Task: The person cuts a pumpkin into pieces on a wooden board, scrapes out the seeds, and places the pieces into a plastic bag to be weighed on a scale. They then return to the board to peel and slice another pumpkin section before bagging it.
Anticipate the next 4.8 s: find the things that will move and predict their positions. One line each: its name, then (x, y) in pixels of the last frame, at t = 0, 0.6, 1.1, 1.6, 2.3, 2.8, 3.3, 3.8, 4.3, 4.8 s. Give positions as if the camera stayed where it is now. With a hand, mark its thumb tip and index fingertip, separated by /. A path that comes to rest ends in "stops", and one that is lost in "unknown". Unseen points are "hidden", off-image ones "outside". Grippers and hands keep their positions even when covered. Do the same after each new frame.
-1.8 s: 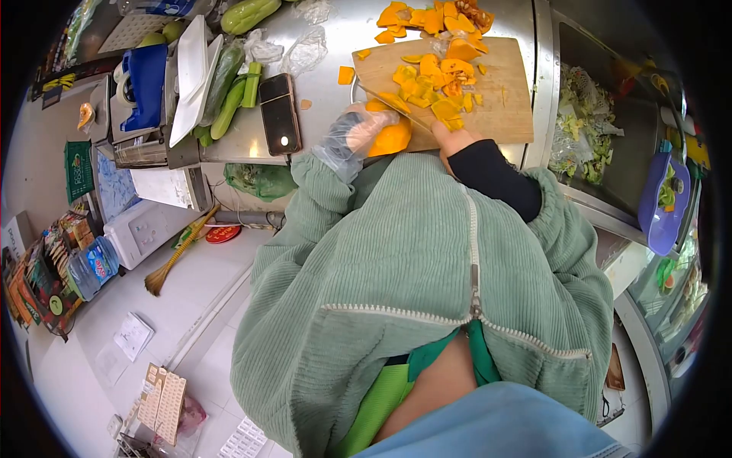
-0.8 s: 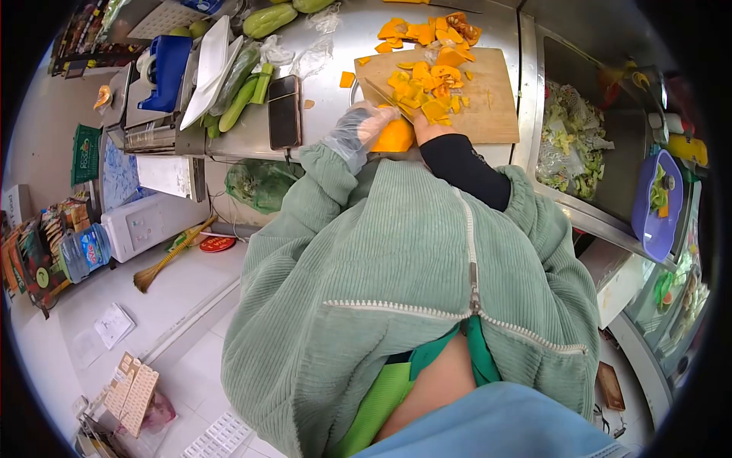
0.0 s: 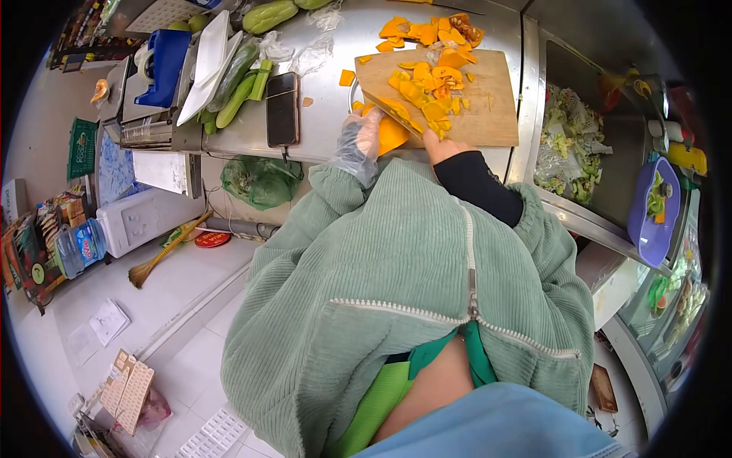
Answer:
large kitchen knife: (396, 117) (400, 95) (423, 69) (376, 107) (460, 49) (419, 38) (433, 74) (534, 164) (612, 227) (646, 268)
peeled pumpkin piece: (390, 134) (388, 127) (343, 152) (306, 195) (349, 154) (318, 148) (359, 109) (508, 164) (658, 251) (654, 236)
pile of pumpkin peels: (431, 85) (435, 78) (436, 44) (414, 37) (429, 31) (427, 28) (433, 28) stops
left hand: (377, 106)/(374, 109) (377, 115)/(375, 114) (326, 144)/(335, 137) (286, 191)/(297, 181) (324, 146)/(345, 136) (291, 139)/(315, 132) (356, 112)/(365, 104) (484, 164)/(510, 158) (514, 169)/(513, 146) (457, 148)/(457, 134)
right hand: (434, 150)/(436, 144) (431, 132)/(432, 122) (467, 80)/(468, 77) (417, 110)/(419, 105) (494, 72)/(495, 68) (445, 59)/(450, 56) (451, 106)/(457, 105) (529, 177)/(518, 180) (659, 256)/(653, 257) (638, 250)/(635, 251)

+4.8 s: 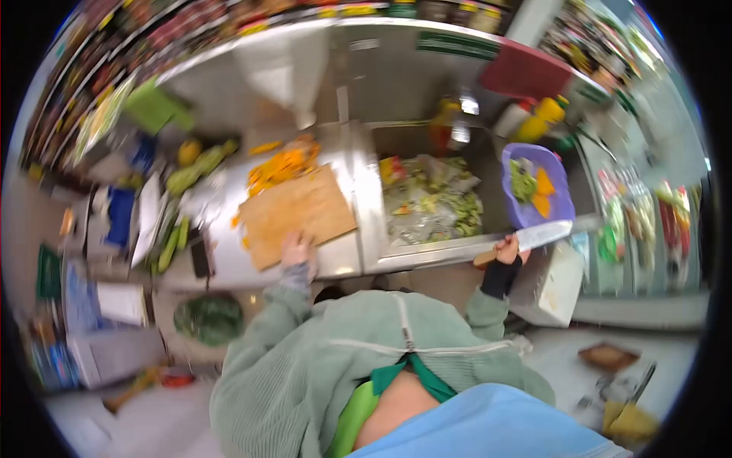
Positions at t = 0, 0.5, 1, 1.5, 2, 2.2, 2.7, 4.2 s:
large kitchen knife: (533, 238) (314, 235) (320, 235) (271, 237) (155, 313) (106, 296) (92, 234) (80, 273)
plastic-wrapped pumpkin section with seeds: (66, 222) (66, 222) hidden hidden hidden hidden hidden (59, 286)
left hand: (312, 247)/(310, 237) (239, 251)/(237, 246) (240, 239)/(237, 230) (224, 325)/(219, 320) (179, 377)/(176, 376) (158, 377)/(158, 376) (101, 323)/(103, 320) (59, 297)/(63, 277)
right hand: (513, 232)/(512, 236) (334, 257)/(332, 248) (334, 259)/(334, 251) (291, 257)/(290, 250) (164, 317)/(160, 312) (117, 302)/(112, 295) (101, 237)/(96, 233) (94, 291)/(88, 278)

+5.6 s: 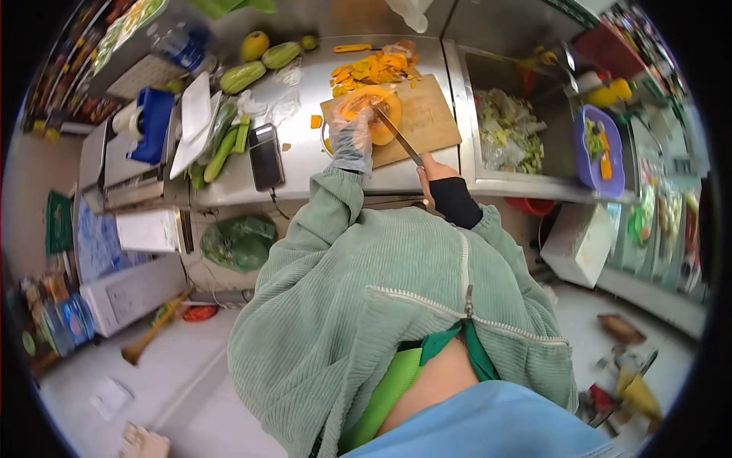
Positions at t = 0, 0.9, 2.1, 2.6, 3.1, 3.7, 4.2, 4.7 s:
large kitchen knife: (400, 139) (397, 132) (393, 133) (385, 126) (379, 120) (373, 114) (372, 113) (368, 108)
left hand: (369, 109)/(348, 100) (375, 106)/(352, 101) (383, 90)/(360, 75) (378, 106)/(351, 78) (438, 110)/(438, 80) (435, 113)/(442, 89) (421, 111)/(432, 85) (442, 116)/(443, 88)
right hand: (420, 170)/(427, 166) (419, 161)/(424, 155) (409, 147)/(411, 144) (409, 149)/(419, 144) (407, 155)/(418, 153) (404, 163)/(409, 168) (405, 161)/(414, 168) (411, 163)/(415, 166)

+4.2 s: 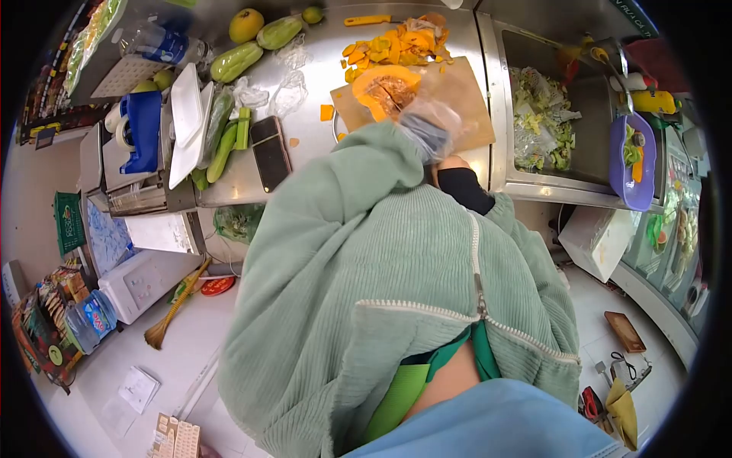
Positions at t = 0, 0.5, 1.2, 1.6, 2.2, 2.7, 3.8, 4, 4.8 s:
large kitchen knife: (393, 102) (389, 97) (401, 123) (399, 124) (396, 125) (426, 141) (405, 120) (409, 124) (407, 128)
plastic-wrapped pumpkin section with seeds: (387, 93) (387, 93) (391, 104) (387, 105) (384, 108) (411, 122) (392, 105) (396, 109) (397, 115)
left hand: (454, 112)/(469, 81) (480, 124)/(483, 88) (389, 107)/(375, 88) (386, 115)/(365, 84) (376, 117)/(357, 79) (404, 147)/(384, 141) (405, 140)/(373, 116) (409, 147)/(377, 122) (402, 140)/(374, 128)
right hand: (431, 161)/(440, 167) (437, 165)/(441, 168) (431, 162)/(432, 155) (429, 160)/(431, 154) (427, 163)/(428, 154) (459, 172)/(459, 164) (445, 161)/(439, 138) (453, 167)/(447, 143) (437, 154)/(437, 149)

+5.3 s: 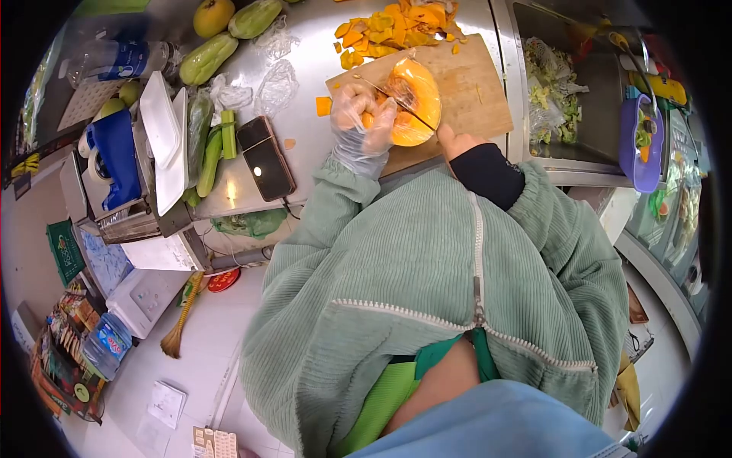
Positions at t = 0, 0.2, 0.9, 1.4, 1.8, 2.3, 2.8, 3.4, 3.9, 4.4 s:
large kitchen knife: (412, 113) (416, 112) (415, 119) (405, 109) (396, 102) (426, 115) (463, 90) (468, 142) (462, 142) (445, 128)
plastic-wrapped pumpkin section with seeds: (408, 102) (420, 104) (421, 124) (418, 127) (416, 132) (446, 143) (453, 143) (432, 142) (444, 147) (443, 112)
left hand: (387, 106)/(373, 118) (401, 111)/(386, 119) (397, 120)/(364, 96) (399, 123)/(383, 104) (391, 124)/(383, 103) (403, 118)/(373, 82) (424, 112)/(406, 80) (398, 96)/(391, 76) (420, 107)/(397, 83) (421, 107)/(392, 69)
right hand: (448, 147)/(449, 139) (452, 146)/(452, 137) (437, 152)/(443, 143) (443, 142)/(444, 139) (443, 145)/(445, 145) (442, 155)/(451, 158) (480, 143)/(480, 140) (506, 178)/(514, 173) (496, 182)/(504, 177) (481, 167)/(483, 161)

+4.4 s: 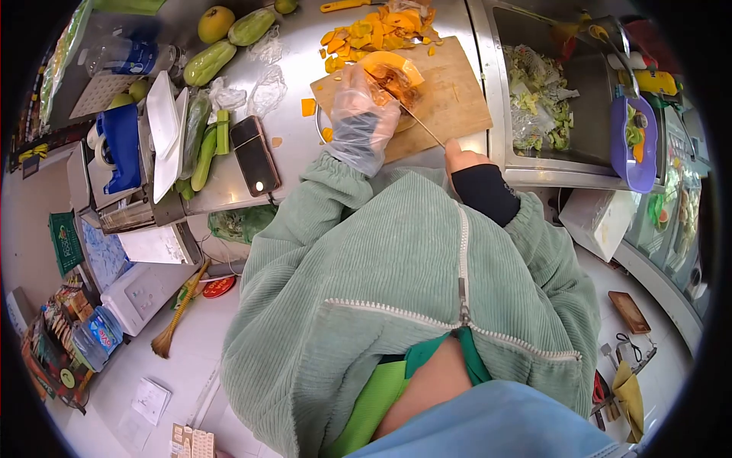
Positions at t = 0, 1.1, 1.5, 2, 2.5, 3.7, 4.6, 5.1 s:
large kitchen knife: (419, 123) (406, 103) (411, 108) (416, 114) (422, 119) (416, 115) (417, 116) (415, 134)
plastic-wrapped pumpkin section with seeds: (389, 87) (394, 85) (410, 72) (410, 72) (390, 126) (312, 115) (358, 127) (371, 139)
left hand: (391, 100)/(362, 66) (388, 90)/(361, 48) (468, 90)/(473, 59) (468, 94)/(465, 69) (379, 88)/(367, 71) (304, 115)/(292, 98) (348, 97)/(341, 90) (363, 118)/(340, 96)
right hand: (456, 159)/(458, 154) (442, 146)/(440, 136) (433, 148)/(435, 146) (433, 146)/(433, 140) (444, 151)/(452, 148) (438, 147)/(445, 146) (439, 156)/(447, 152) (445, 171)/(449, 160)

